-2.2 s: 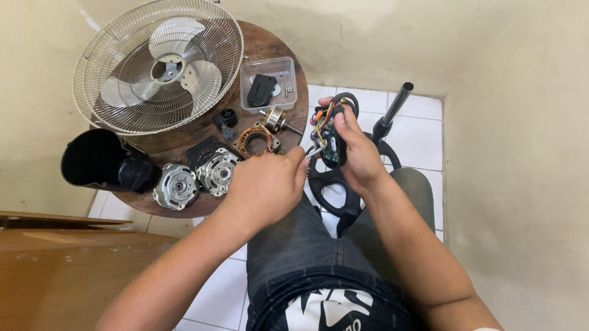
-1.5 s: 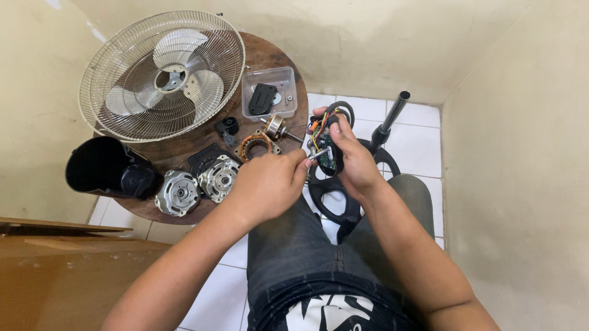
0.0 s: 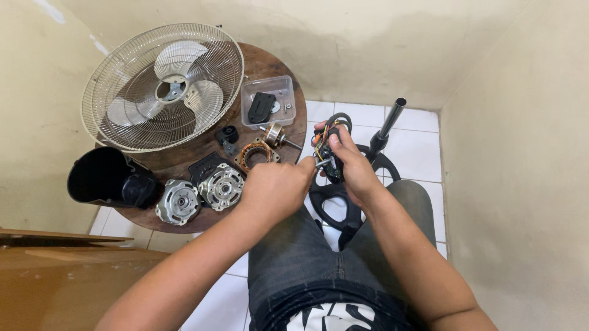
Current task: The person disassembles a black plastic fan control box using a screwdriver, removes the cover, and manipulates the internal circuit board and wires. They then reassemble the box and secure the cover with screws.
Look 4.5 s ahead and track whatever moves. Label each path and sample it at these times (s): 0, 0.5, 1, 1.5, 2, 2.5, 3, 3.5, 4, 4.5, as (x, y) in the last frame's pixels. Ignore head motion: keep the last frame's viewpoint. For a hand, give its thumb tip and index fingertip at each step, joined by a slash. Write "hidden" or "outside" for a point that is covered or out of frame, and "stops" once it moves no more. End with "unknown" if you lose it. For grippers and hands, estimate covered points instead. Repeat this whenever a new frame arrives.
black-handled screwdriver: (318, 165) (317, 166) (316, 165) (316, 164) (317, 162) (316, 159) (286, 156) (260, 170) (257, 175) (273, 169)
black control box with circuit board and wires: (331, 160) (330, 161) (327, 161) (326, 161) (327, 160) (326, 158) (323, 154) (302, 167) (284, 169) (301, 163)
left hand: (308, 172)/(300, 174) (300, 175)/(298, 175) (297, 176)/(295, 175) (298, 174)/(294, 174) (297, 168)/(294, 172) (301, 167)/(297, 167) (285, 163)/(274, 159) (273, 173)/(268, 174) (268, 170)/(270, 170) (295, 169)/(287, 161)
right hand: (333, 135)/(318, 128) (331, 136)/(314, 130) (328, 136)/(313, 132) (328, 135)/(313, 131) (330, 132)/(313, 129) (329, 129)/(313, 125) (334, 128)/(315, 122) (315, 131)/(290, 138) (292, 145)/(275, 144) (304, 172)/(294, 135)

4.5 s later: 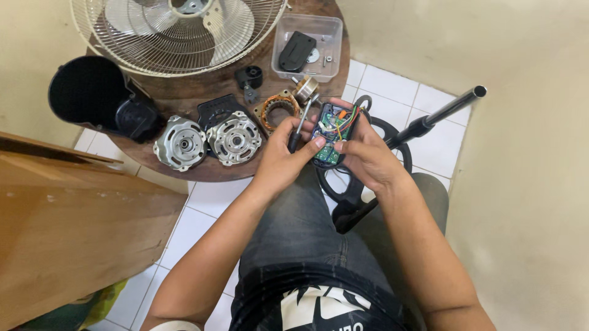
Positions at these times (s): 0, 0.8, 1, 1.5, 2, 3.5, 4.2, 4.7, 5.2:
black-handled screwdriver: (297, 133) (311, 136) (308, 135) (324, 132) (320, 132) (334, 161) (299, 130) (293, 134) (295, 130)
black control box with circuit board and wires: (332, 135) (352, 145) (348, 151) (342, 157) (340, 147) (337, 140) (328, 154) (325, 159) (322, 153)
left hand: (323, 140)/(315, 129) (343, 152)/(326, 133) (338, 144)/(325, 130) (346, 141)/(340, 128) (335, 133)/(335, 126) (338, 164)/(353, 139) (335, 136)/(319, 115) (327, 142)/(310, 124) (319, 133)/(309, 119)
right hand: (336, 148)/(332, 100) (365, 129)/(352, 108) (352, 134)/(344, 113) (335, 142)/(333, 127) (329, 151)/(338, 113) (357, 128)/(331, 110) (345, 130)/(323, 117) (338, 132)/(318, 123) (331, 130)/(318, 119)

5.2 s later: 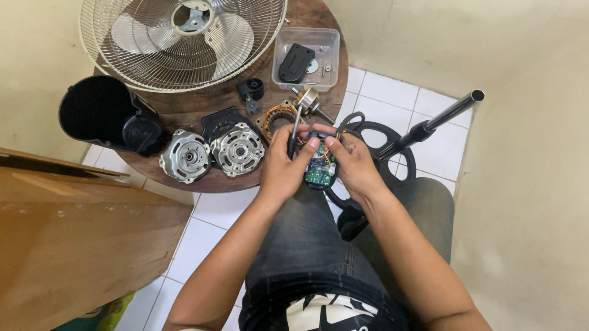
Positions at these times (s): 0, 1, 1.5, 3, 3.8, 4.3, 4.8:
black-handled screwdriver: (293, 139) (294, 54) (299, 54) (329, 165) (328, 174) (328, 180) (320, 192)
black control box with circuit board and wires: (320, 161) (333, 106) (332, 106) (378, 171) (377, 172) (381, 170) (371, 169)
black plastic control box cover: (295, 63) (297, 50) (300, 54) (377, 174) (375, 176) (375, 180) (351, 182)
left hand: (316, 141)/(306, 128) (299, 74)/(288, 59) (302, 76)/(289, 59) (373, 196)/(362, 147) (369, 199)/(360, 158) (370, 202)/(359, 165) (354, 209)/(317, 155)
right hand: (327, 138)/(314, 127) (352, 81)/(333, 79) (357, 79)/(331, 81) (436, 139)/(367, 130) (415, 155)/(370, 127) (417, 167)/(376, 131) (387, 191)/(366, 139)

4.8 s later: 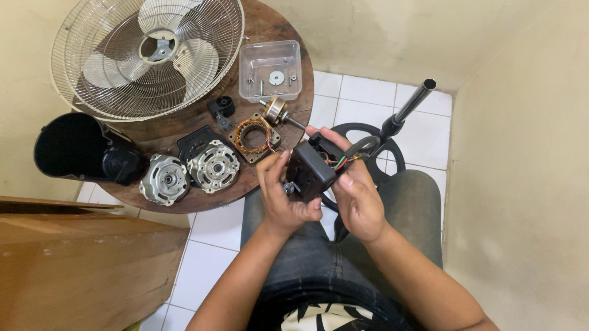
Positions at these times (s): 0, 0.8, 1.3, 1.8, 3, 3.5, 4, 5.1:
black-handled screwdriver: (290, 188) (277, 187) (278, 188) (282, 184) (290, 183) (291, 189) (283, 178) (283, 191)
black control box with circuit board and wires: (329, 158) (317, 163) (320, 166) (321, 163) (323, 156) (325, 151) (329, 159) (328, 173)
black plastic control box cover: (310, 172) (293, 169) (297, 170) (300, 166) (309, 162) (316, 161) (323, 168) (327, 183)
left hand: (325, 199)/(283, 153) (300, 202)/(276, 156) (297, 204)/(279, 154) (304, 199)/(284, 150) (320, 203)/(292, 150) (317, 199)/(297, 155) (314, 187)/(298, 149) (324, 210)/(306, 178)
right hand: (343, 175)/(324, 131) (318, 195)/(319, 130) (314, 201)/(316, 135) (321, 198)/(320, 131) (298, 188)/(319, 127) (304, 178)/(322, 129) (326, 177)/(324, 130) (324, 199)/(322, 155)

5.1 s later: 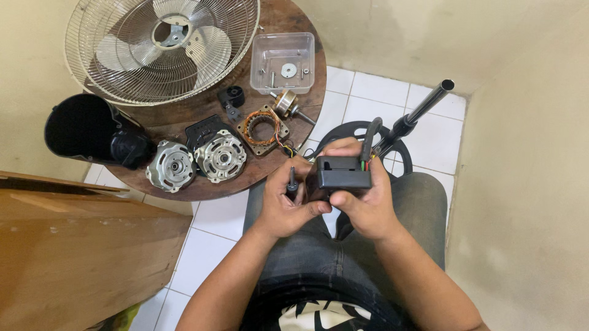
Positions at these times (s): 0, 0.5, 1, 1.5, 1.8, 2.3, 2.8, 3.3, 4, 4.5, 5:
black-handled screwdriver: (292, 188) (302, 192) (309, 194) (303, 186) (304, 184) (297, 187) (287, 181) (287, 183) (292, 165) (304, 164) (313, 157)
black control box with circuit board and wires: (339, 172) (342, 175) (347, 171) (344, 167) (351, 165) (348, 164) (343, 167) (338, 175) (340, 161) (346, 146) (352, 141)
black plastic control box cover: (338, 182) (336, 179) (341, 171) (340, 170) (346, 168) (344, 171) (339, 175) (335, 184) (337, 167) (342, 150) (348, 144)
left hand: (332, 209)/(316, 176) (350, 204)/(319, 181) (352, 197)/(324, 180) (336, 181)/(323, 168) (337, 187)/(326, 164) (324, 189)/(322, 158) (313, 183)/(308, 160) (320, 183)/(315, 146) (323, 159)/(321, 135) (304, 170)/(303, 154) (314, 170)/(320, 150)
right hand: (334, 199)/(334, 153) (374, 164)/(343, 147) (389, 143)/(346, 141) (375, 151)/(348, 137) (376, 162)/(353, 132) (353, 181)/(346, 130) (325, 181)/(332, 141) (326, 191)/(324, 152) (331, 168)/(332, 136) (339, 146)/(350, 118) (335, 145)/(352, 116)

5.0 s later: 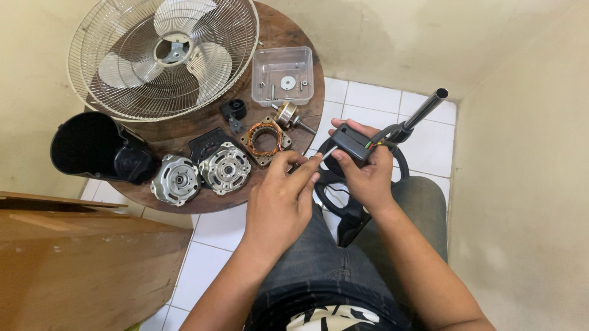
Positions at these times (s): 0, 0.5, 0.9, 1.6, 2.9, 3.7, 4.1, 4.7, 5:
black-handled screwdriver: (315, 164) (306, 173) (310, 175) (316, 179) (327, 167) (332, 160) (321, 156) (322, 136) (329, 136)
black control box with circuit board and wires: (350, 147) (353, 148) (359, 153) (365, 153) (373, 147) (366, 143) (361, 137) (359, 126) (364, 122)
black plastic control box cover: (346, 151) (349, 151) (355, 156) (361, 156) (369, 150) (361, 147) (356, 142) (354, 130) (359, 126)
left hand: (316, 177)/(321, 156) (308, 182)/(306, 164) (302, 177)/(296, 179) (308, 193)/(302, 178) (322, 178)/(320, 161) (325, 168)/(328, 155) (320, 164)/(314, 161) (323, 136)/(320, 138) (331, 147)/(329, 130)
right hand: (334, 152)/(349, 124) (333, 155)/(352, 125) (336, 171)/(361, 129) (348, 154)/(366, 129) (359, 142)/(375, 122) (356, 136)/(368, 116) (350, 131)/(361, 110) (351, 116)/(363, 96) (355, 114)/(367, 93)

